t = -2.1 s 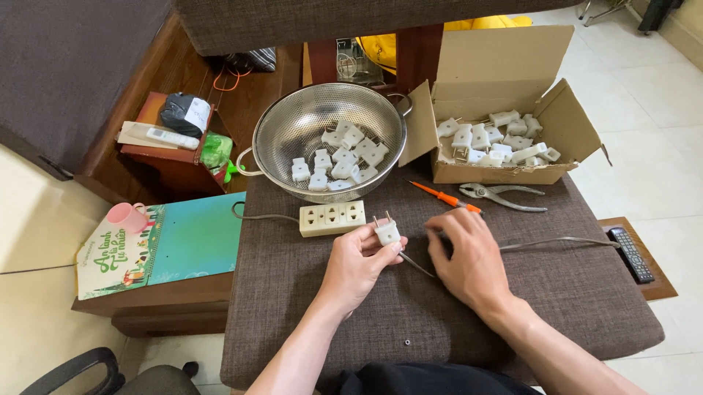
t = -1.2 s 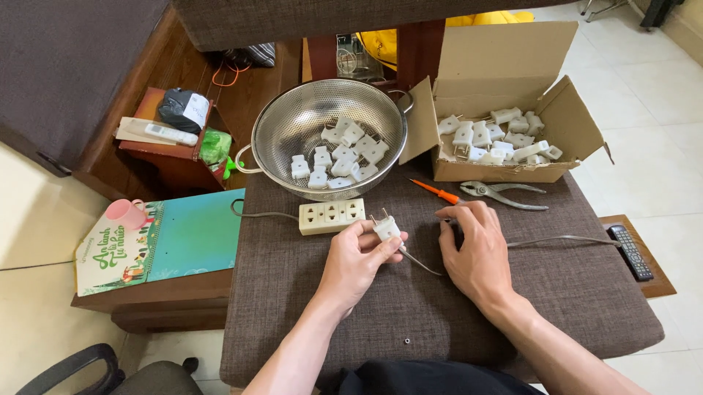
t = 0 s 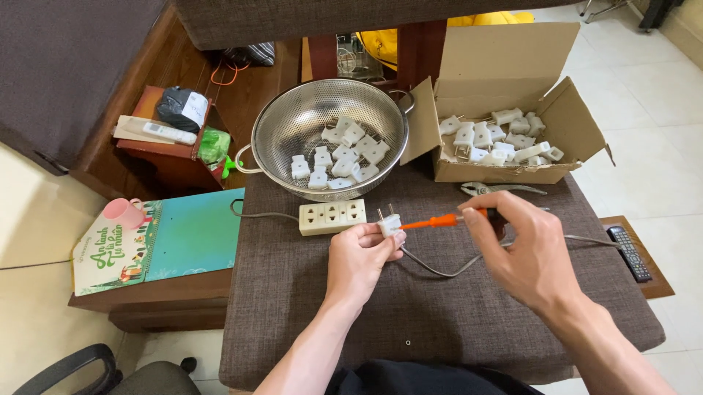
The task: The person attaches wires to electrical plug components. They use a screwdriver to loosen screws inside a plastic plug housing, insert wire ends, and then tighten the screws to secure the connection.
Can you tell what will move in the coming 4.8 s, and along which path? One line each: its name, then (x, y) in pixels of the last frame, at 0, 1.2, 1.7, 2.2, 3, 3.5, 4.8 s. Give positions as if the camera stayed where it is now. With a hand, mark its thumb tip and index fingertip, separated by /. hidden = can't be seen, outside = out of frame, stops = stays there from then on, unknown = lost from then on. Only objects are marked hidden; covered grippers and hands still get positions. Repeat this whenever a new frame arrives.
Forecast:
orange screwdriver: (442, 221) (443, 236) (486, 212) (479, 214) (488, 213) stops
cream power strip: (332, 216) (332, 216) (332, 216) (332, 216) (332, 216) (332, 216) (341, 229)
white plug housing half: (390, 226) (390, 227) (402, 237) (403, 242) (409, 247) (475, 219) (427, 238)
white plug housing half: hidden hidden hidden hidden (413, 242) (475, 211) hidden
grey cord with brass prongs: (386, 212) (386, 211) (395, 224) (395, 228) (443, 213) (473, 204) (410, 230)
left hand: (403, 234)/(396, 230) (403, 235)/(395, 232) (413, 251)/(409, 241) (417, 256)/(404, 241) (411, 249)/(416, 238) (351, 252)/(346, 231) (330, 252)/(309, 225)
right hand: (469, 213)/(466, 206) (440, 234)/(442, 237) (496, 219)/(492, 209) (497, 232)/(499, 210) (414, 263)/(416, 248) (471, 232)/(477, 229) (437, 252)/(440, 240)

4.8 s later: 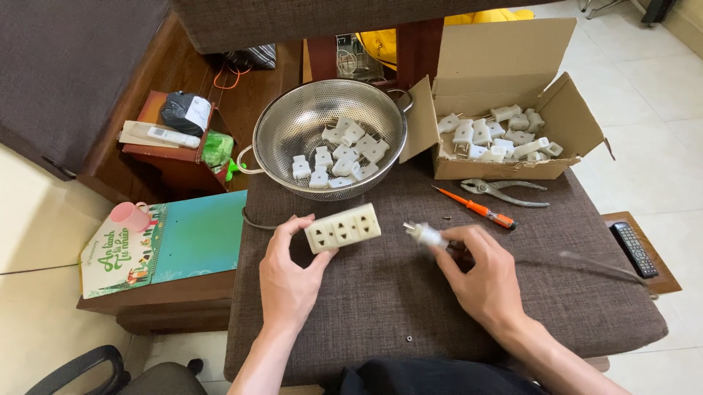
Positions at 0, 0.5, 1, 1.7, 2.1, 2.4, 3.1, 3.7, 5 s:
cream power strip: (342, 228) (335, 218) (311, 206) (342, 243) stops
white plug housing half: (427, 236) (425, 231) (414, 256) (515, 191) (456, 227) (430, 257) (433, 263) (424, 273) (422, 269)
white plug housing half: hidden hidden (415, 250) (444, 232) (460, 222) (434, 247) (439, 245) (445, 239) (464, 240)
grey cord with brass prongs: (410, 228) (409, 220) (395, 250) (511, 174) (443, 210) (418, 244) (425, 244) (428, 248) (433, 241)
left hand: (331, 251)/(310, 225) (326, 242)/(303, 220) (300, 228)/(294, 214) (328, 262)/(304, 224) (334, 261)/(297, 222) (398, 322)/(402, 283) (432, 271)/(432, 253) (403, 263)/(416, 262) (330, 197)/(344, 187)
right hand: (437, 250)/(440, 238) (434, 243)/(434, 229) (419, 263)/(419, 249) (515, 204)/(506, 206) (463, 239)/(466, 230) (440, 267)/(441, 248) (445, 265)/(446, 247) (453, 253)/(456, 237) (489, 242)/(481, 237)

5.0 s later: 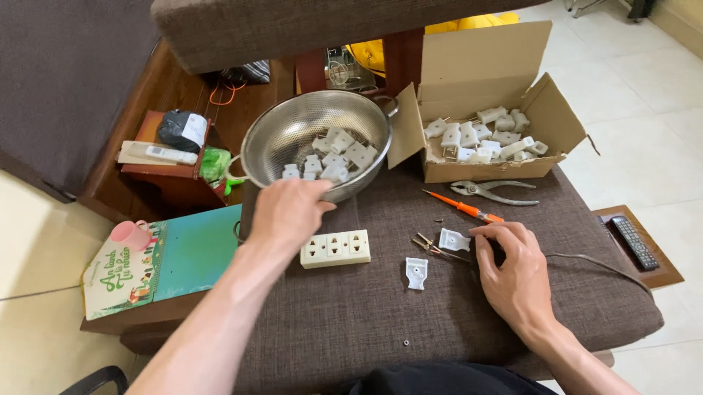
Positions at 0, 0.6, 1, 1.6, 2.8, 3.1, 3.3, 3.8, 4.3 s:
cream power strip: (335, 249) (335, 249) (335, 249) (335, 249) (320, 245) stops
steel colander of white plugs: (316, 147) (199, 160) (272, 159) (308, 152) stops
metal pliers: (488, 191) (488, 191) (488, 191) (488, 191) (488, 190) (498, 193) (543, 187) (529, 196) (512, 193)
left hand: (322, 204)/(336, 194) (231, 227)/(216, 209) (283, 224)/(285, 205) (327, 211)/(324, 188) (338, 261)/(326, 225) (336, 260)/(325, 226) (335, 261)/(324, 226) (334, 261)/(324, 227) (333, 258)/(317, 221)
right hand: (481, 240)/(473, 235) (478, 242)/(469, 237) (477, 242)/(469, 237) (477, 242)/(470, 237) (502, 200)/(502, 180) (515, 205)/(511, 198) (557, 202)/(553, 197) (545, 206)/(543, 204) (538, 210)/(533, 203)

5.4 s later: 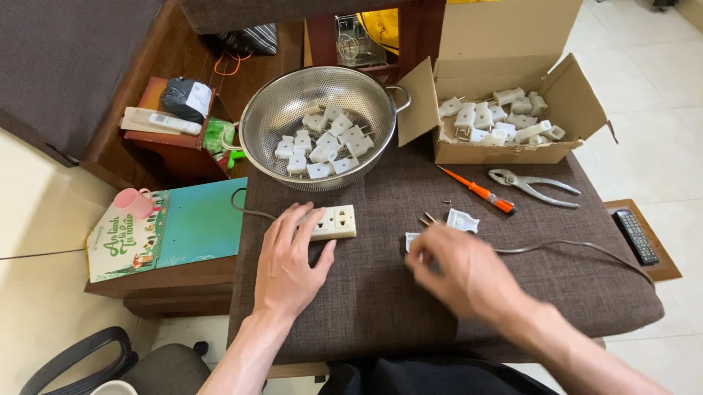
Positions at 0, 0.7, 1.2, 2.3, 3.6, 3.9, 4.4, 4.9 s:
white plug housing half: (412, 240) (412, 240) (412, 240) (412, 240) (421, 249) (395, 231) (384, 223) (373, 205)
grey cord with brass prongs: (427, 219) (429, 219) (431, 219) (395, 219) (448, 213) (445, 213) stops
left hand: (331, 242)/(321, 212) (331, 240)/(321, 209) (331, 241)/(324, 211) (410, 229)/(412, 227) (428, 258)/(420, 232) (400, 247)/(410, 236) (411, 246)/(411, 247) (404, 243)/(404, 234)
right hand: (414, 266)/(417, 261) (410, 203)/(414, 203) (445, 253)/(444, 235) (412, 250)/(417, 234) (457, 231)/(457, 234) (453, 233)/(454, 236) stops

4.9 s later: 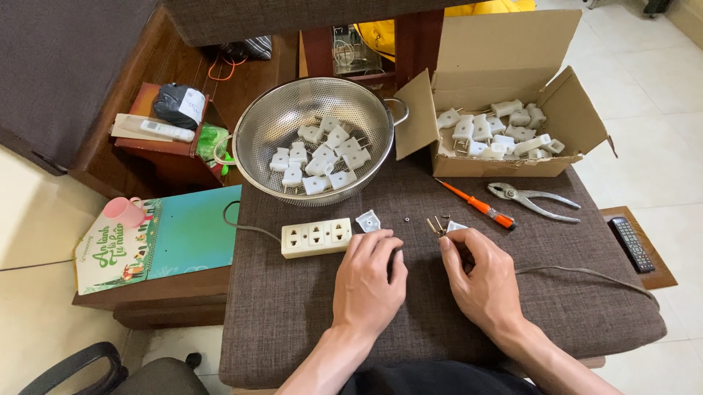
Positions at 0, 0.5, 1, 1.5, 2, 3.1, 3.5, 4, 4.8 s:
cream power strip: (315, 237) (313, 226) (308, 223) stops
white plug housing half: (456, 227) (456, 227) (456, 227) (422, 262) (420, 263) (408, 246) (410, 248) (416, 246) (407, 240)
grey cord with brass prongs: (436, 226) (434, 225) (442, 224) (418, 242) (416, 245) (404, 240) (404, 238) (400, 238) (391, 230)
left hand: (398, 253)/(398, 243) (397, 239)/(398, 244) (398, 243)/(397, 245) (415, 259)/(411, 254) (424, 266)/(413, 257) (405, 246)/(414, 234) (409, 250)/(418, 238) (406, 239)/(413, 235) (402, 229)/(407, 229)
right hand: (445, 243)/(446, 248) (444, 243)/(445, 249) (452, 242)/(452, 241) (430, 259)/(431, 259) (430, 259)/(431, 259) (419, 255)/(416, 247) (418, 253)/(416, 247) (414, 257)/(419, 228) (421, 250)/(422, 243)

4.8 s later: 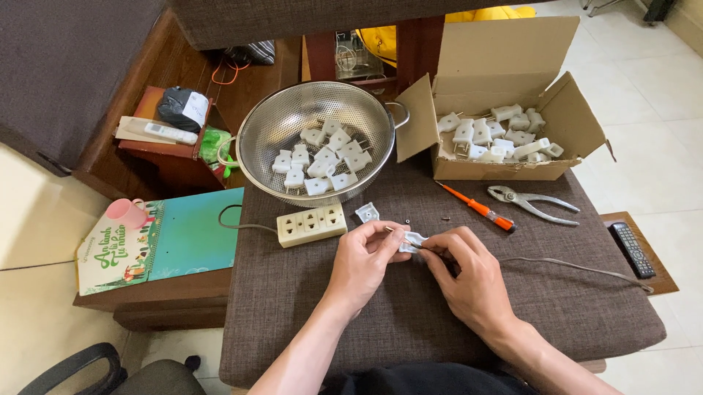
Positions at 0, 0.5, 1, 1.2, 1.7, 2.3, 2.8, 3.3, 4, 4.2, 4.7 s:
grey cord with brass prongs: (394, 233) (396, 233) (393, 238) (394, 238) (393, 239) (382, 223) (386, 223) stops
left hand: (406, 231)/(410, 232) (415, 245)/(412, 234) (415, 242)/(411, 232) (415, 242)/(413, 234) (416, 247)/(412, 231) (399, 230)/(392, 211) (401, 230)/(392, 211) (402, 233)/(392, 208) (395, 231)/(393, 208) (397, 232)/(397, 211) (393, 232)/(398, 212)
right hand: (424, 253)/(425, 246) (430, 251)/(425, 246) (431, 249)/(428, 249) (431, 249)/(428, 250) (432, 249)/(428, 249) (417, 238)/(409, 229) (421, 238)/(413, 232) (430, 234)/(416, 229) stops

